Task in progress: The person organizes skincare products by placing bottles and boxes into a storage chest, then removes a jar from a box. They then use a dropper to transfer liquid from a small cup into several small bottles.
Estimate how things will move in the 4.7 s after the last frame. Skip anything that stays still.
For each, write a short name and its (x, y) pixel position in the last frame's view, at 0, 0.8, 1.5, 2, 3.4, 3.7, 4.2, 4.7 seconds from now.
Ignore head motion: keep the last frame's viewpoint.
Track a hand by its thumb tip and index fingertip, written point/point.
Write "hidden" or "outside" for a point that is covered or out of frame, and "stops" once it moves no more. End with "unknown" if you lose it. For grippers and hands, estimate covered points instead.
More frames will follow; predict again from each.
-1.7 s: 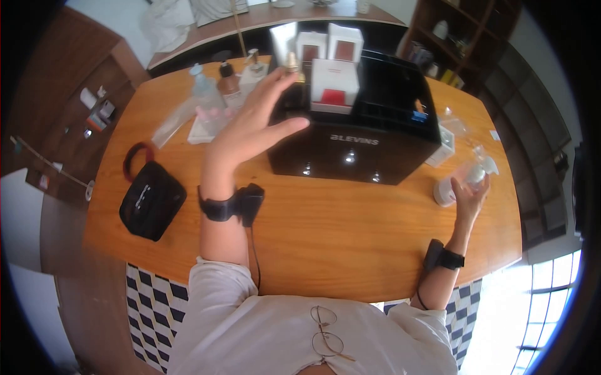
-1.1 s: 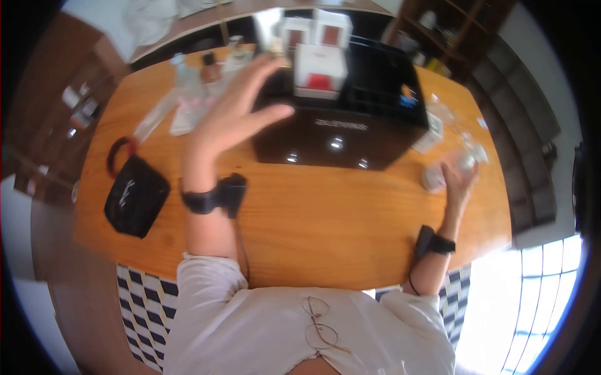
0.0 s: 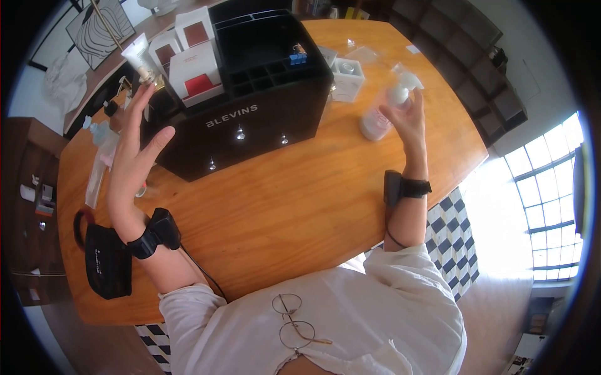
clear pump bottle with pink label: (387, 111) (383, 125) (383, 113) (382, 112) outside outside (269, 44) (267, 42)
left hand: (170, 126)/(151, 86) (175, 124)/(158, 87) (172, 128)/(147, 90) (184, 150)/(143, 104) (201, 189)/(179, 136) (99, 194)/(90, 146) (102, 143)/(82, 140) (104, 148)/(96, 136)
right hand: (382, 104)/(408, 85) (402, 102)/(403, 84) (382, 99)/(413, 81) (377, 103)/(406, 83) outside outside outside outside

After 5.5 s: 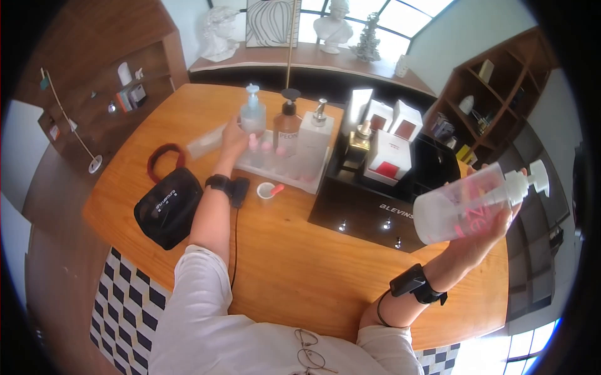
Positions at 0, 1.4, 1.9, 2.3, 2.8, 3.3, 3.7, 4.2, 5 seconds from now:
clear pump bottle with pink label: (467, 202) (460, 207) (460, 205) (459, 205) (461, 205) (467, 209) (467, 206) (460, 196) (478, 208)
light blue pump bottle: (253, 114) (221, 88) (222, 87) (211, 91) (213, 86) (252, 107) (260, 120) stops
left hand: (258, 130)/(244, 115) (254, 107)/(210, 69) (254, 107)/(210, 68) (185, 99)/(231, 77) (235, 87)/(209, 69) (262, 119)/(252, 100) (268, 130)/(267, 119) (239, 121)/(235, 100) (336, 177)/(339, 146)
right hand: (509, 208)/(518, 177) (510, 215)/(510, 170) (509, 214)/(508, 170) (509, 213)/(507, 170) (510, 216)/(508, 168) (518, 219)/(509, 175) (511, 208)/(511, 169) (493, 185)/(499, 161) (509, 202)/(524, 186)

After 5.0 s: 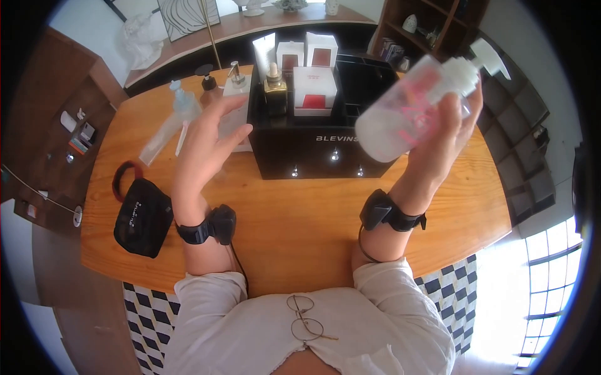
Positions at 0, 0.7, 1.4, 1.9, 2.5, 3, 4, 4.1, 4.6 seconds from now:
clear pump bottle with pink label: (415, 107) (362, 67) stops
glass perfume bottle with gold cap: hidden hidden hidden hidden (402, 152) (400, 158) (403, 163) (409, 162) (447, 93)
left hand: (251, 128)/(246, 99) (251, 132)/(250, 106) (255, 138)/(251, 109) (256, 142)/(254, 112) (265, 142)/(260, 116) (269, 147)/(265, 118) (270, 151)/(264, 121) (271, 151)/(264, 121) (267, 155)/(260, 122)
right hand: (446, 88)/(470, 72) (346, 62)/(380, 27) (393, 60)/(414, 30) (429, 141)/(446, 126) (402, 156)/(415, 137) (396, 157)/(410, 137) (409, 157)/(419, 143) (418, 153)/(427, 142) (468, 81)/(474, 70)

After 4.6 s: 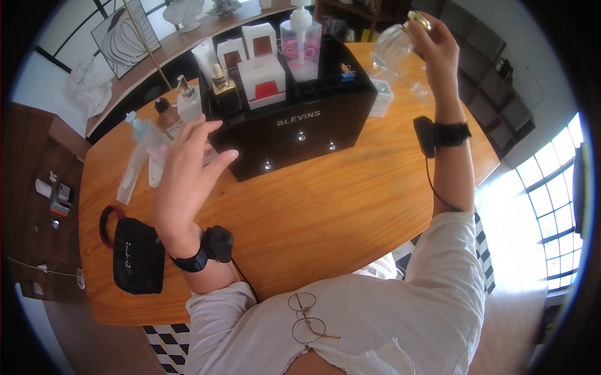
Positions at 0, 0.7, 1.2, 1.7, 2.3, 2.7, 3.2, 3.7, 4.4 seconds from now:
glass perfume bottle with gold cap: (394, 44) (330, 55) stops
white two-compartment box: (381, 97) (381, 97) (381, 97) (381, 97) (381, 97) (381, 97) (379, 96) (384, 105) (374, 107)
left hand: (231, 153)/(216, 124) (231, 157)/(214, 124) (230, 159)/(214, 123) (227, 148)/(214, 125) (239, 150)/(221, 125) (231, 147)/(218, 121) (234, 148)/(220, 120) (233, 146)/(218, 120) (231, 137)/(221, 122)
right hand: (411, 26)/(416, 16) (328, 40)/(334, 24) (394, 68)/(394, 62) (366, 117)/(365, 127) (376, 111)/(380, 109) (384, 109)/(394, 87) (384, 114)/(384, 88) (388, 117)/(383, 105) (370, 125)/(365, 106)

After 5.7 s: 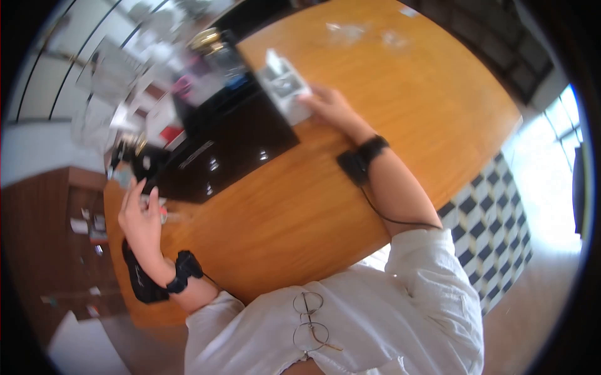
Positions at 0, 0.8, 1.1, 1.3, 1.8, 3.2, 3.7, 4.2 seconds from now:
white two-compartment box: (286, 90) (304, 103) stops
small white-rimmed cup: (165, 216) (165, 216) (165, 216) (167, 215) (157, 227) (158, 225) (141, 237) (145, 233)
dropper with red bulb: (163, 213) (163, 213) (163, 213) (165, 212) (161, 236) (190, 263) (190, 263) (194, 254)
left hand: (152, 190)/(143, 180) (144, 222)/(120, 210) (172, 217)/(146, 205) (174, 218)/(151, 206) (169, 230)/(133, 216) (167, 225)/(132, 215) (149, 236)/(116, 228) (155, 235)/(124, 224)
right hand: (298, 99)/(299, 90) (315, 81)/(306, 93) (317, 82)/(310, 94) (316, 83)/(311, 97) (314, 84)/(314, 99) (316, 88)/(316, 98) (219, 189)/(213, 186) (200, 250)/(199, 244)

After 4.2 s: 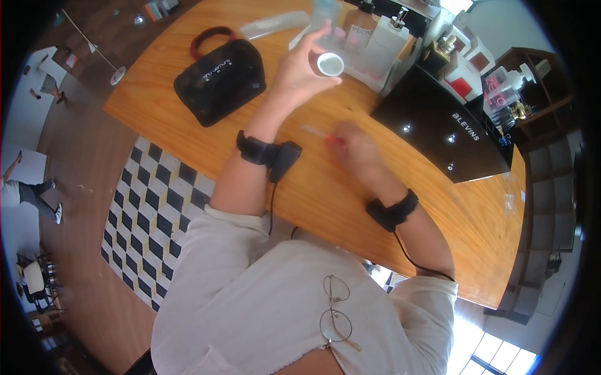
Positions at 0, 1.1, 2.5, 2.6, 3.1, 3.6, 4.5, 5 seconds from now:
small white-rimmed cup: (330, 65) (336, 92) stops
dropper with red bulb: (326, 137) (343, 94) stops
left hand: (338, 81)/(329, 30) (329, 92)/(322, 48) (156, 131)/(155, 124) (161, 132)/(158, 122) (170, 101)/(169, 102) (181, 91)/(169, 89) (188, 80)/(180, 74) (195, 79)/(181, 77)
right hand: (333, 141)/(339, 136) (421, 172)/(421, 161) unknown

